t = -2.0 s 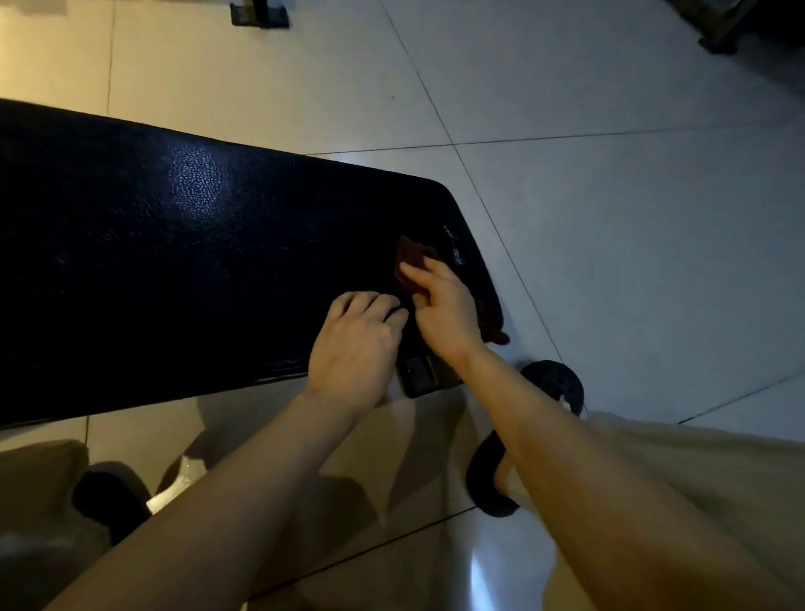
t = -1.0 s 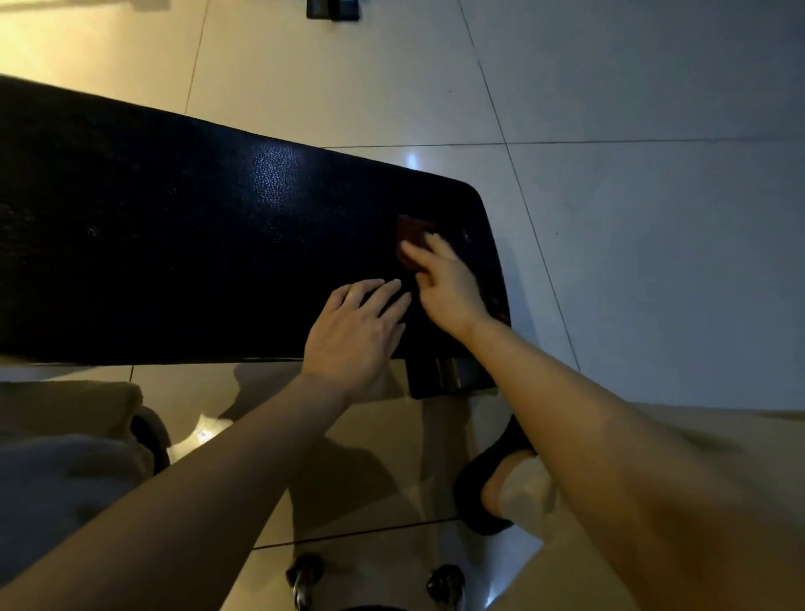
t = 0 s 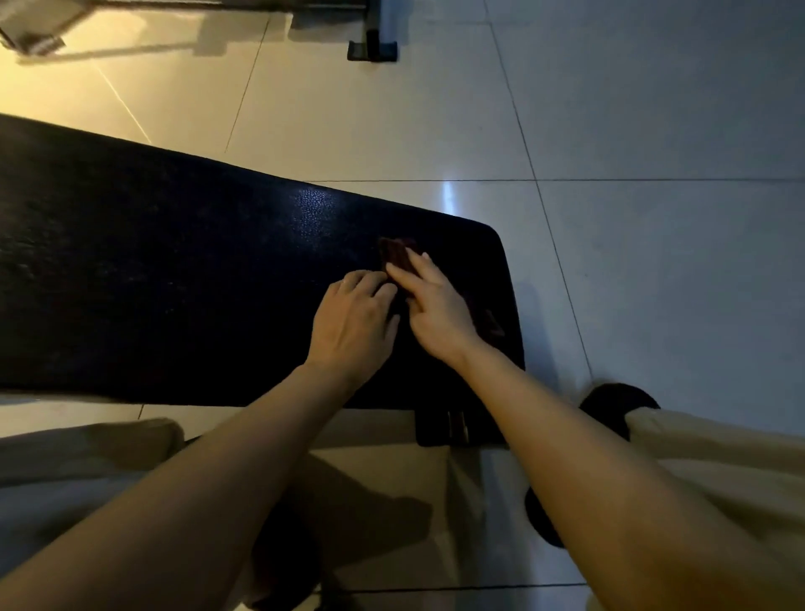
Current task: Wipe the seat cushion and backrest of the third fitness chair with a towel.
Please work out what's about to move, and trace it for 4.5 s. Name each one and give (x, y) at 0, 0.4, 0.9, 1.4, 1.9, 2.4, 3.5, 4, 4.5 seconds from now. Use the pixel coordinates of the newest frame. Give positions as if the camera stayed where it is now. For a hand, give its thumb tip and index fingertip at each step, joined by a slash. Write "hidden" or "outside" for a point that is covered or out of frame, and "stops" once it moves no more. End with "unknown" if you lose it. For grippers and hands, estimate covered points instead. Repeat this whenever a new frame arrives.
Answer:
dark red-brown towel: (398, 256) (446, 247) (424, 229) (428, 214) (444, 208) (422, 218) (297, 263) (377, 287) (478, 311)
left hand: (393, 315)/(392, 287) (390, 308)/(389, 282) (391, 305)/(386, 277) (389, 308)/(386, 280) (396, 303)/(388, 280) (393, 308)/(390, 280) (297, 361)/(275, 322) (343, 384)/(335, 351) (377, 409)/(373, 373)
right hand: (412, 295)/(392, 260) (442, 276)/(432, 243) (433, 261)/(415, 230) (429, 245)/(416, 216) (447, 230)/(432, 209) (416, 250)/(409, 215) (314, 303)/(292, 269) (385, 331)/(367, 296) (463, 347)/(464, 310)

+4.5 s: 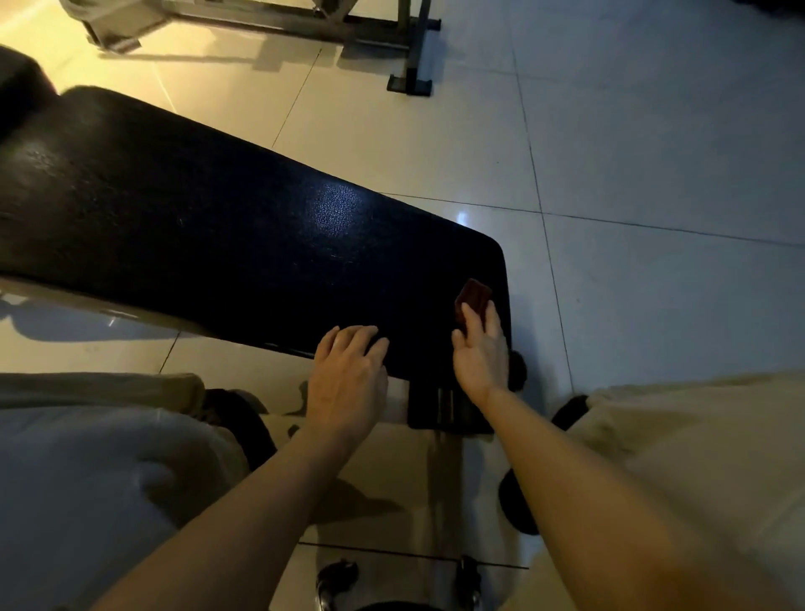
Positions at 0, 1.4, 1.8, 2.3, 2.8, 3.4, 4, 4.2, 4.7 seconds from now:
dark red-brown towel: (474, 302) (431, 269) (477, 247) (395, 195) (493, 239) (374, 267) (406, 319) (404, 310) (245, 225)
left hand: (380, 368)/(380, 338) (397, 317)/(396, 297) (385, 277)/(382, 257) (386, 256)/(384, 239) (411, 274)/(408, 255) (314, 336)/(304, 304) (334, 369)/(328, 316) (338, 356)/(334, 316) (212, 310)/(195, 278)
right hand: (458, 330)/(463, 301) (422, 298)/(419, 267) (471, 270)/(466, 246) (402, 220)/(389, 197) (488, 256)/(485, 237) (388, 308)/(370, 272) (423, 357)/(401, 321) (405, 346)/(395, 310) (250, 258)/(232, 227)

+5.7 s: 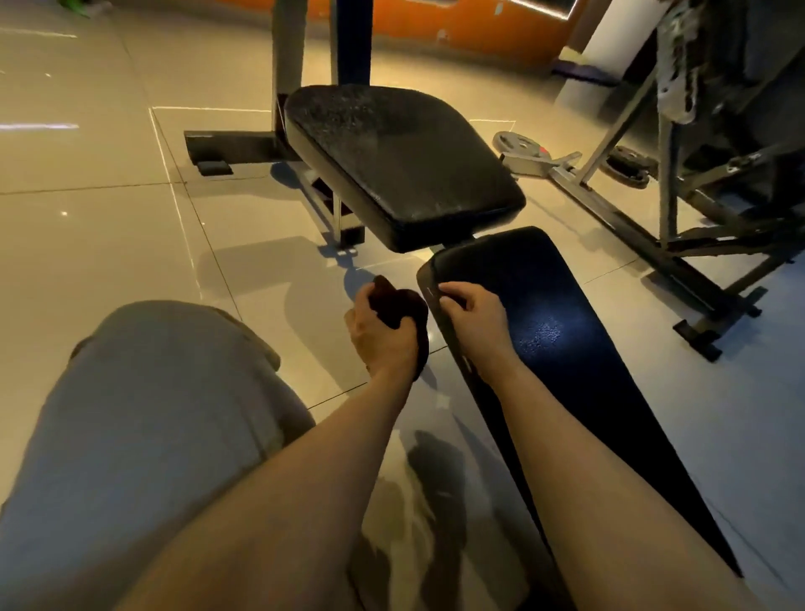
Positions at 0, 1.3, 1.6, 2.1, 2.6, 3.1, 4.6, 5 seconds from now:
dark red-brown towel: (401, 315) (425, 278) (432, 272) (432, 274) (443, 265) (448, 239) (448, 237) (468, 234)
left hand: (409, 311)/(377, 286) (416, 265)/(431, 247) (420, 262)/(435, 241) (422, 262)/(437, 242) (441, 241)/(455, 233) (452, 252)/(456, 233) (439, 272)/(433, 255) (441, 269)/(440, 252)
right hand: (445, 298)/(439, 282) (450, 293)/(453, 262) (450, 292)/(453, 261) (448, 293)/(454, 260) (457, 294)/(461, 258) (463, 260)/(462, 236) (451, 243)/(446, 221) (463, 231)/(459, 236)

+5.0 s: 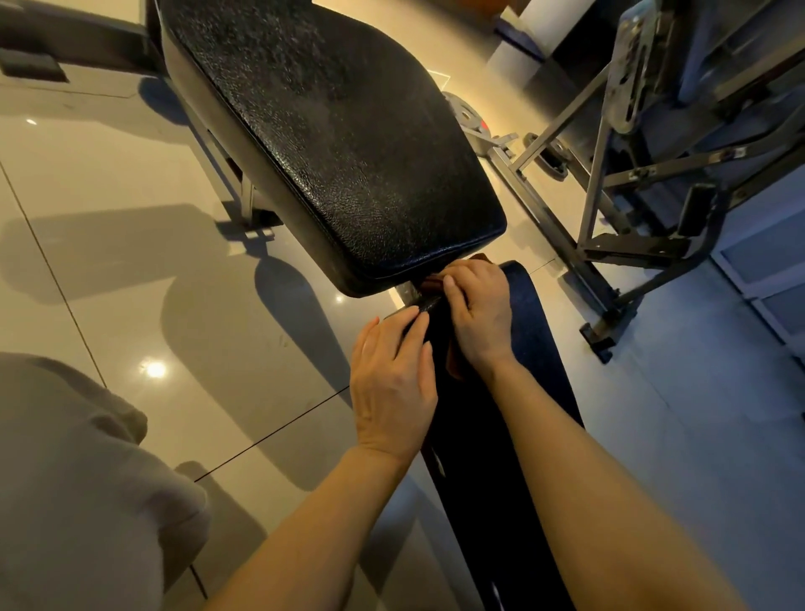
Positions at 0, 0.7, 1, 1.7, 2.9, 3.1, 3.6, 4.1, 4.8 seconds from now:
dark red-brown towel: (453, 280) (494, 291) (490, 292) (469, 278) (422, 223) (408, 211) (415, 207) (432, 201) (458, 196)
left hand: (423, 341)/(420, 312) (447, 343)/(454, 324) (449, 338)/(454, 321) (443, 344)/(449, 321) (416, 255)/(422, 236) (386, 289)/(424, 263) (410, 276)/(454, 239) (433, 265)/(468, 220) (468, 258)/(496, 215)
right hand: (449, 277)/(438, 278) (498, 267)/(486, 259) (493, 278)/(483, 263) (471, 309)/(465, 282) (475, 331)/(486, 308) (474, 332)/(487, 310) (476, 334)/(486, 314) (480, 335)/(485, 313) (500, 309)/(508, 293)

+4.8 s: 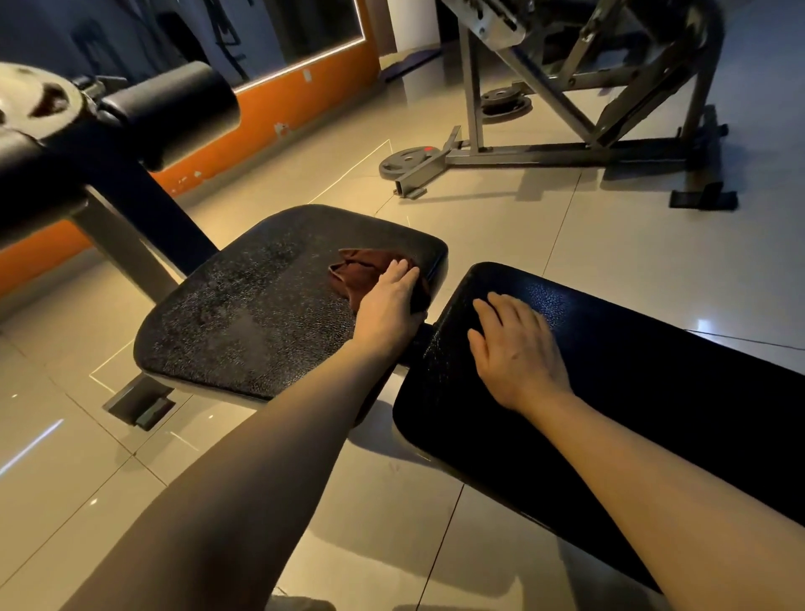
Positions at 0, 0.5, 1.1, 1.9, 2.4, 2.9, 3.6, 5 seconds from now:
dark red-brown towel: (371, 276) (380, 268) (404, 248) (413, 245) (315, 349) (380, 465) (393, 434) (384, 457)
left hand: (423, 306)/(413, 256) (420, 302)/(426, 252) (432, 290)/(446, 238) (436, 274)/(441, 268) (371, 413)/(348, 362) (357, 464)/(335, 426) (385, 436)/(387, 396) (411, 461)/(391, 442)
right hand: (473, 327)/(479, 300) (474, 328)/(479, 303) (475, 325)/(471, 291) (472, 325)/(472, 291) (485, 355)/(484, 316) (504, 451)/(496, 393) (468, 446)/(452, 389) (468, 445)/(453, 388)

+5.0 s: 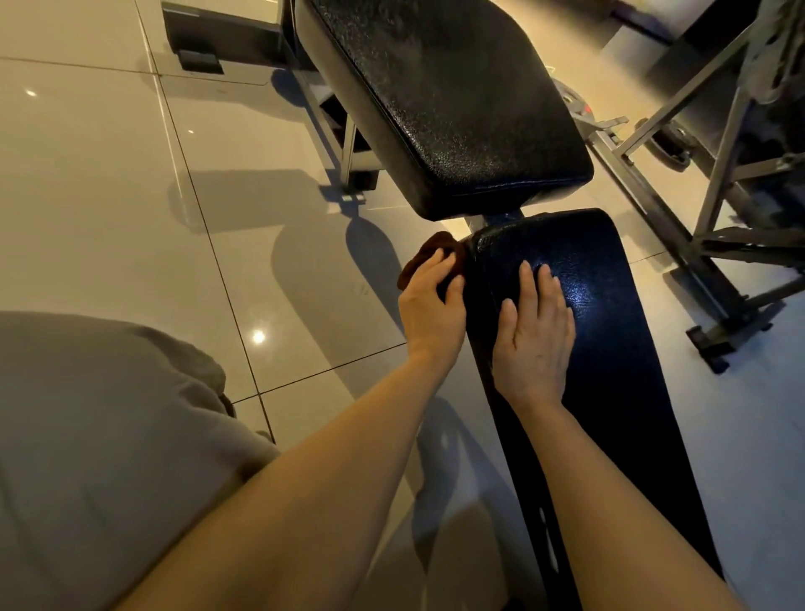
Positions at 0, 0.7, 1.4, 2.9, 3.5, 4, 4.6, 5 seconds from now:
dark red-brown towel: (435, 258) (456, 276) (454, 281) (445, 309) (462, 298) (479, 308) (479, 334) (450, 343)
left hand: (453, 277)/(447, 254) (467, 272)/(463, 261) (463, 282)/(459, 271) (450, 313)/(453, 303) (461, 307)/(460, 293) (483, 312)/(483, 293) (479, 349)/(487, 328) (470, 365)/(485, 353)
right hand: (512, 301)/(529, 263) (513, 301)/(528, 262) (513, 301)/(530, 262) (511, 303)/(527, 264) (528, 341)/(543, 302) (528, 343)/(543, 303) (528, 342)/(544, 303) (535, 393)/(548, 344)

